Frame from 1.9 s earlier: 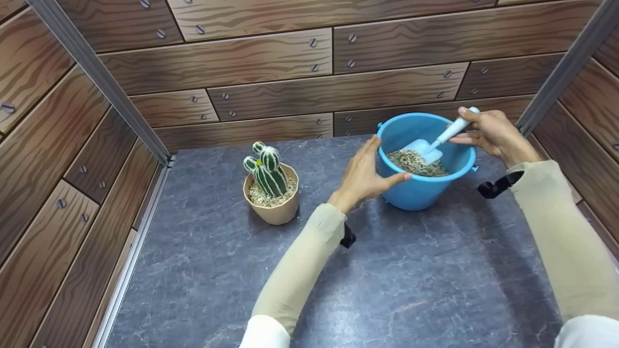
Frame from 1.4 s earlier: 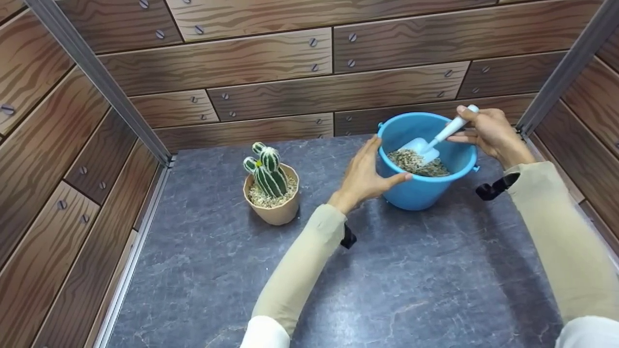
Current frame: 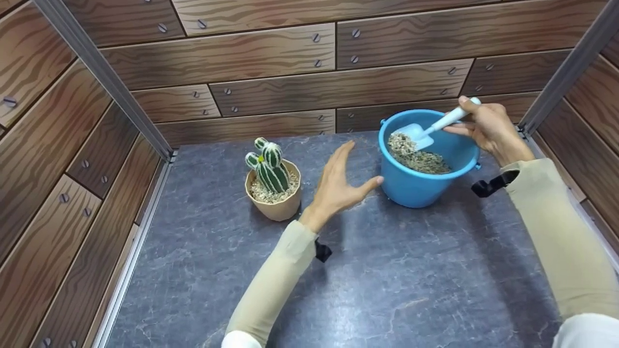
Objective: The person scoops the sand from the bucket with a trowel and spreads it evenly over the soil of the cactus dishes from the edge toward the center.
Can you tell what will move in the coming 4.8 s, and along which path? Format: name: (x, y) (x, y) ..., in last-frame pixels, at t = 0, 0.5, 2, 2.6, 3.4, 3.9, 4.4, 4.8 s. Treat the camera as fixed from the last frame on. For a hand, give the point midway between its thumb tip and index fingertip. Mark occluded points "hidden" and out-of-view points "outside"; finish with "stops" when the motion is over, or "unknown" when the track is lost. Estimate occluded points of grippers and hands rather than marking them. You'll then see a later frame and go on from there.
light blue plastic trowel: (430, 129) (420, 125) (382, 124) (367, 128) (345, 139) (334, 142) (326, 149) (324, 153)
left hand: (374, 165) (347, 180) (275, 191) (278, 190) (273, 190) stops
right hand: (460, 109) (451, 104) (412, 105) (398, 111) (374, 121) (363, 124) (355, 130) (351, 134)

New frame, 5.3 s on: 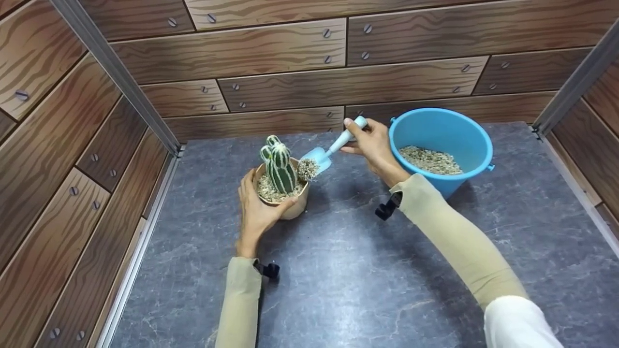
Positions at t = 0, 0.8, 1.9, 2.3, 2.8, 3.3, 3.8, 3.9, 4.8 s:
light blue plastic trowel: (331, 151) (329, 149) (328, 144) (327, 143) (321, 140) (320, 136) (350, 125) (356, 123) (418, 114)
right hand: (355, 132) (353, 129) (352, 125) (350, 124) (341, 120) (339, 118) (378, 104) (385, 103) (449, 97)

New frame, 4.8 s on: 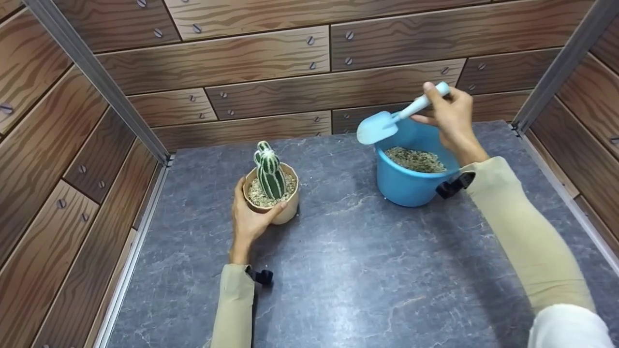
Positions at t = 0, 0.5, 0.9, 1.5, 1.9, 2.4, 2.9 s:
light blue plastic trowel: (400, 115) (424, 116) (432, 123) (436, 136) (436, 140) stops
right hand: (429, 98) (455, 100) (460, 107) (455, 119) (455, 117) (466, 114) (470, 114)

